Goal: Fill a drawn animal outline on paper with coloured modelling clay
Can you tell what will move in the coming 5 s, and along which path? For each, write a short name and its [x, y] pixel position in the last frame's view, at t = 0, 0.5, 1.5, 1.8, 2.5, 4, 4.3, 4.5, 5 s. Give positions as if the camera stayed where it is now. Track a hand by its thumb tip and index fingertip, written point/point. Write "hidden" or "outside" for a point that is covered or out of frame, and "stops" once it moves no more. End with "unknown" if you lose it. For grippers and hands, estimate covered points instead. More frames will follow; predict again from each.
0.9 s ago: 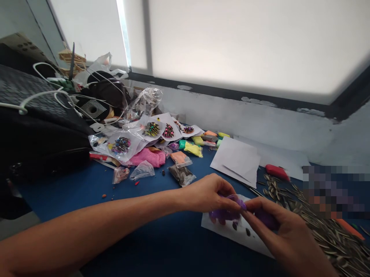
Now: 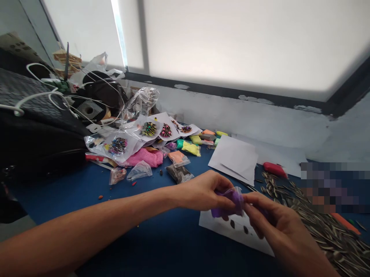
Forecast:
plastic bag of purple clay: [228, 203] [225, 203] [222, 183] [205, 173] hidden [197, 164] stops
lump of purple clay: [264, 216] [264, 217] [274, 209] [261, 202] [258, 196] [254, 209] [256, 204] [261, 202] [263, 204]
left hand: [239, 209]/[242, 209] [251, 203]/[243, 208] [240, 176]/[239, 180] [211, 167]/[214, 167] [213, 161]/[220, 157] [273, 226]/[262, 210] [267, 208]/[254, 205] [269, 204]/[257, 205] [279, 198]/[265, 209]
right hand: [240, 203]/[230, 201] [235, 207]/[225, 204] [254, 199]/[246, 183] [249, 197]/[245, 198] [260, 183]/[243, 187] [261, 205]/[254, 215] unknown

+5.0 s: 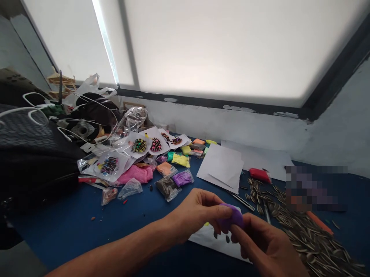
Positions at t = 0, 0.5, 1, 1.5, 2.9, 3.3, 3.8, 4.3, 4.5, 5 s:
lump of purple clay: [231, 216] [228, 219] [229, 218] [229, 228] [227, 228] [222, 223] [223, 219] [222, 213] [225, 213] [227, 213]
left hand: [239, 211]/[233, 220] [235, 229]/[232, 212] [233, 235]/[226, 211] [236, 238]/[228, 230] [231, 220]/[236, 216] [227, 212]/[227, 221] [228, 207]/[227, 217] [225, 206]/[224, 211] [225, 222]/[223, 200] [227, 219]/[223, 212]
right hand: [229, 221]/[225, 229] [234, 215]/[236, 237] [229, 217]/[225, 226] [232, 221]/[227, 233] [229, 224]/[223, 211] [231, 225]/[221, 208] [228, 224]/[225, 228] [230, 214]/[227, 220] [231, 216]/[234, 230] [224, 222]/[221, 223]

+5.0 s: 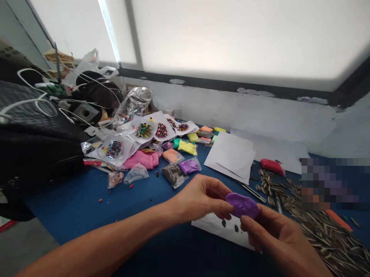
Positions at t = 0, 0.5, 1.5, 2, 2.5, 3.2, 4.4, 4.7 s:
lump of purple clay: [242, 206] [241, 211] [226, 192] [198, 185] [187, 198] [181, 221] hidden hidden
black and clear pen: [279, 205] [279, 205] hidden hidden [287, 223] [265, 225] [259, 219] [257, 218]
left hand: [245, 214]/[237, 204] [241, 215]/[243, 207] [226, 190]/[228, 190] [216, 160]/[212, 180] [208, 190]/[213, 192] [204, 222]/[213, 192] [205, 221]/[216, 194] [205, 221]/[217, 197]
right hand: [238, 214]/[232, 214] [245, 210]/[240, 211] [262, 201]/[259, 197] [277, 204]/[285, 212] [264, 193]/[279, 222] [253, 201]/[262, 219] [228, 197]/[226, 203] [227, 198]/[225, 203]

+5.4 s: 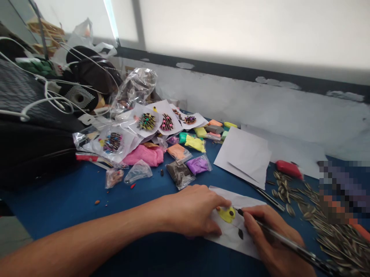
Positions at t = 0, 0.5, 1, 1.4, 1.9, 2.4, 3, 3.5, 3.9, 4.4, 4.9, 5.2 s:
black and clear pen: [288, 242] [289, 240] [288, 242] [289, 241] [290, 242] [291, 243] [297, 243] [295, 244] [295, 245] [296, 244] [296, 245] [302, 246]
right hand: [245, 213]/[244, 218] [248, 214]/[247, 217] [247, 212]/[246, 217] [248, 216]/[247, 219] [249, 216]/[247, 215] [249, 218]/[248, 219] [254, 215]/[252, 216] [253, 215]/[252, 216] [254, 219]/[253, 221] [256, 217]/[253, 217] [256, 218]/[254, 220] [261, 218]/[260, 220]

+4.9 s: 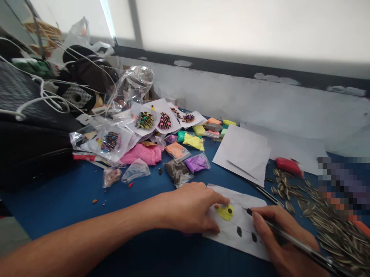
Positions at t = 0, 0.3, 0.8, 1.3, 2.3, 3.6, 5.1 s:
black and clear pen: [295, 242] [301, 243] [299, 243] [300, 244] [305, 246] [310, 247] [319, 246]
right hand: [254, 215]/[253, 217] [260, 215]/[258, 217] [257, 216]/[255, 217] [257, 216]/[256, 219] [262, 215]/[260, 223] [264, 216]/[264, 225] [271, 217]/[270, 228]

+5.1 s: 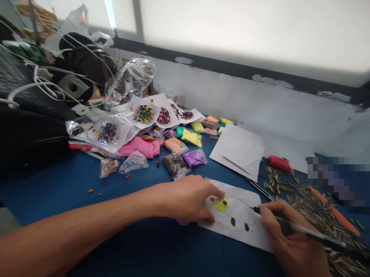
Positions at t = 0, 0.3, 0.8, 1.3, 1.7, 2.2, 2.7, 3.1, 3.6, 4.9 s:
black and clear pen: [305, 231] [295, 238] [280, 234] [279, 236] [282, 234] [281, 236] [286, 233] [284, 235] [291, 235] [292, 235]
right hand: [263, 207]/[262, 217] [252, 211]/[250, 211] [239, 210]/[237, 205] [241, 210]/[237, 207] [243, 210]/[241, 207] [243, 211]/[242, 209] [248, 208]/[245, 206] [246, 209]/[243, 208] [251, 208]/[249, 209] [255, 206]/[251, 211]

